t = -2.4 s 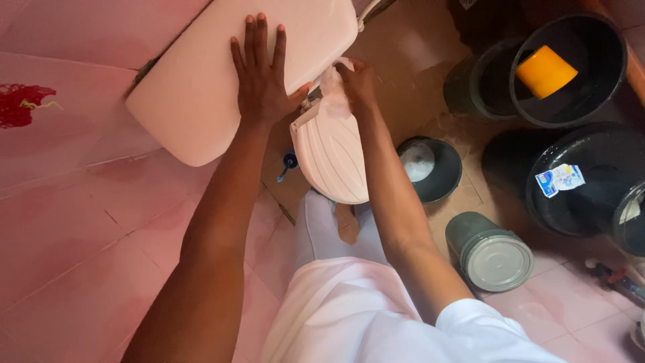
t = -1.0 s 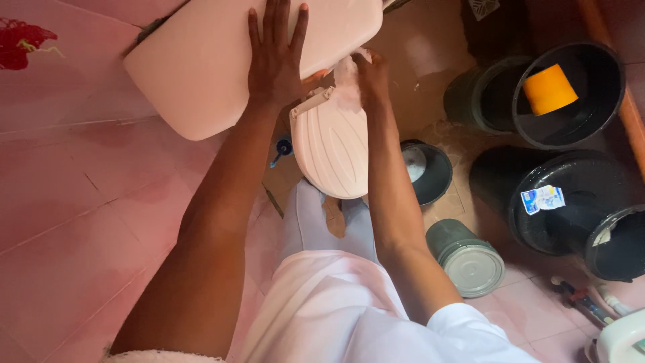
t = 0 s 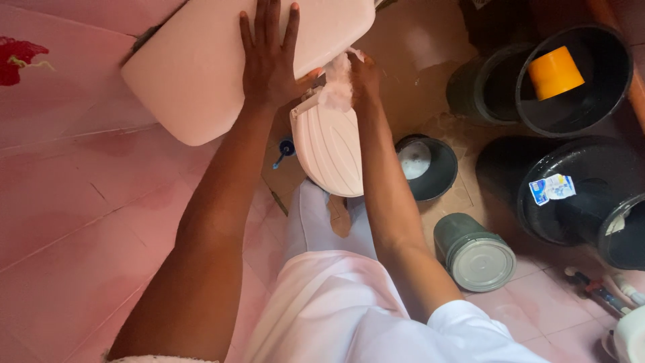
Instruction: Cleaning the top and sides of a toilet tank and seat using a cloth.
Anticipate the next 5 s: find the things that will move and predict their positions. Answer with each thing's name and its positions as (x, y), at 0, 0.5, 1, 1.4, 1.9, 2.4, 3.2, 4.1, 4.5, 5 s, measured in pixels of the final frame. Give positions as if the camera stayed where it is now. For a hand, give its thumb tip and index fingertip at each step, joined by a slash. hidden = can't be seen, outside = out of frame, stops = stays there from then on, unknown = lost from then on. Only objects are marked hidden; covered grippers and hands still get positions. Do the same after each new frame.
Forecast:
pale pink cleaning cloth: (338, 83) (342, 68) (368, 51) (310, 97) (348, 57) (281, 118) (275, 130) (313, 95) (298, 108) (348, 60)
left hand: (316, 72)/(291, 7) (318, 72)/(290, 8) (321, 72)/(293, 7) (321, 77)/(291, 11) (313, 70)/(291, 8) (314, 73)/(290, 8) (320, 85)/(293, 16) (321, 85)/(288, 17) (316, 87)/(283, 21) (308, 86)/(283, 23)
right hand: (346, 52)/(347, 47) (331, 69)/(341, 56) (358, 53)/(374, 42) (321, 81)/(311, 76) (342, 63)/(340, 64) (303, 85)/(281, 101) (339, 77)/(327, 73) (347, 79)/(339, 69) (347, 58)/(343, 47) (351, 65)/(351, 54)

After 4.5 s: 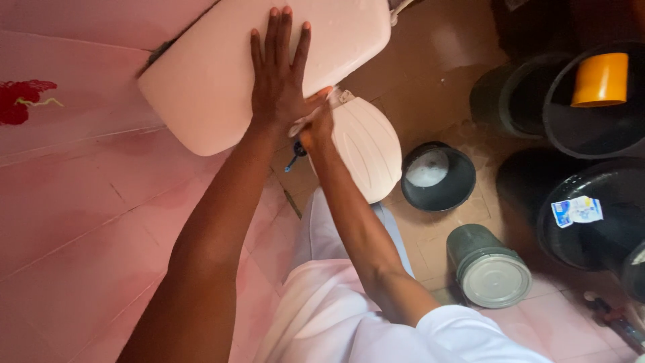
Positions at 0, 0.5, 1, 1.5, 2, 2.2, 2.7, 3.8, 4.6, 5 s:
pale pink cleaning cloth: (314, 113) (368, 67) (343, 88) (344, 87) (360, 79) (351, 84) (357, 82) (363, 85) (350, 90) (372, 71)
right hand: (367, 64)/(364, 53) (372, 72)/(373, 60) (339, 91)/(342, 81) (345, 85)/(355, 73) (372, 77)/(382, 63) (357, 82)/(366, 72) (367, 71)/(377, 61) (375, 73)/(390, 61) (353, 80)/(363, 69) (380, 57)/(388, 47)

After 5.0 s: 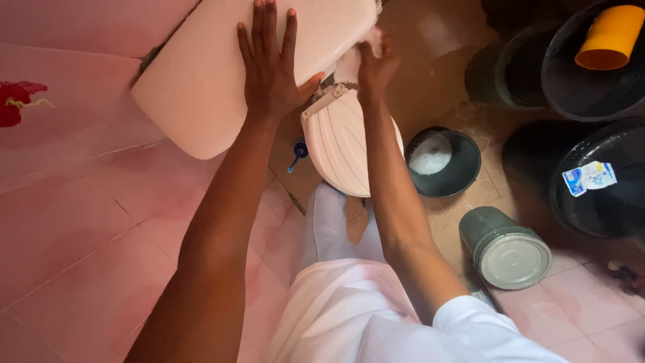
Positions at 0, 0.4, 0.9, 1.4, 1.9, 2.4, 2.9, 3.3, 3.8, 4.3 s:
pale pink cleaning cloth: (355, 56) (337, 79) (326, 88) (340, 75) (350, 63) (319, 99) (363, 37) (384, 29) (326, 39) (378, 8)
right hand: (361, 40)/(367, 30) (337, 70)/(344, 56) (327, 78)/(336, 72) (350, 61)/(350, 53) (370, 48)/(376, 38) (324, 79)/(326, 77) (354, 37)/(367, 23) (326, 21)/(341, 1) (306, 26)/(307, 2) (319, 5)/outside

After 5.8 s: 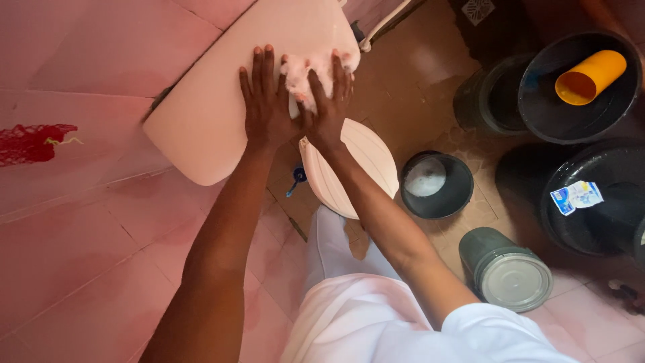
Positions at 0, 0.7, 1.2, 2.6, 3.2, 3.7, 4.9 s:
pale pink cleaning cloth: (313, 77) (359, 30) (324, 101) (347, 91) (324, 107) (341, 92) (346, 96)
right hand: (301, 91)/(313, 65) (312, 80)/(325, 61) (310, 104)/(312, 100) (343, 87)/(352, 77) (317, 117)/(333, 96) (347, 91)/(357, 81) (342, 103)/(346, 97)

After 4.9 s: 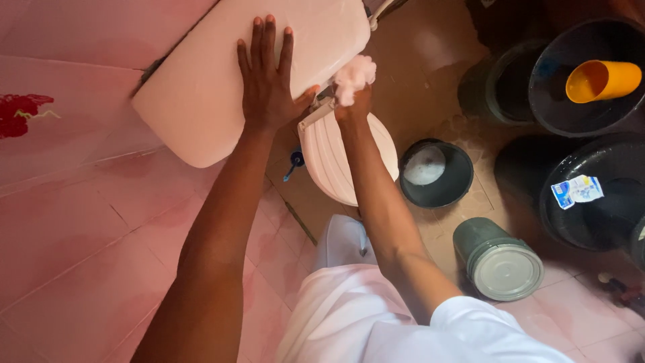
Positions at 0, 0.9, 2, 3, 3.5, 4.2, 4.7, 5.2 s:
pale pink cleaning cloth: (354, 77) (342, 78) (352, 67) (335, 88) (327, 100) (329, 101) (363, 78) (377, 64)
left hand: (317, 87)/(284, 32) (314, 89)/(278, 34) (313, 91)/(282, 36) (324, 87)/(292, 35) (328, 91)/(299, 36) (336, 88)/(308, 32) (338, 94)/(312, 35) (333, 98)/(312, 36)
right hand: (348, 84)/(353, 78) (334, 89)/(356, 71) (345, 70)/(359, 53) (337, 85)/(342, 79) (332, 94)/(341, 85) (337, 90)/(339, 86) (349, 73)/(352, 67) (362, 61)/(365, 52)

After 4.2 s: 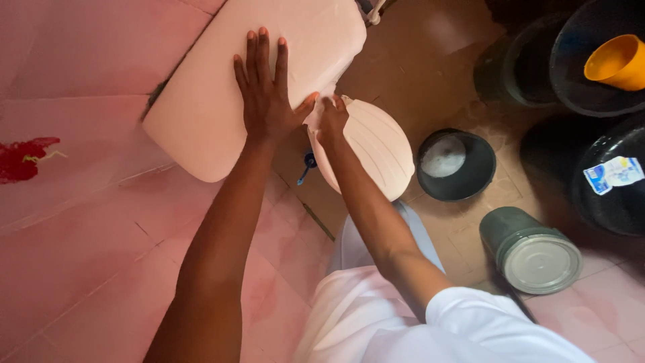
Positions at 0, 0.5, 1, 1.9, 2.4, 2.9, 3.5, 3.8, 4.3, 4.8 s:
pale pink cleaning cloth: (321, 105) (350, 78) (360, 62) (338, 94) (338, 56) (289, 83) (289, 93) (242, 129) (315, 60) (234, 125)
left hand: (318, 93)/(277, 43) (320, 98)/(281, 45) (316, 102)/(282, 46) (307, 108)/(269, 62) (313, 115)/(277, 59) (274, 114)/(250, 72) (203, 161)/(180, 136) (198, 160)/(177, 134) (196, 160)/(173, 134) (202, 159)/(182, 134)
right hand: (327, 94)/(328, 89) (335, 75)/(337, 69) (344, 62)/(348, 52) (349, 83)/(355, 71) (331, 62)/(334, 46) (284, 97)/(277, 80) (260, 105)/(242, 75) (235, 160)/(206, 139) (284, 77)/(300, 38) (216, 154)/(200, 132)

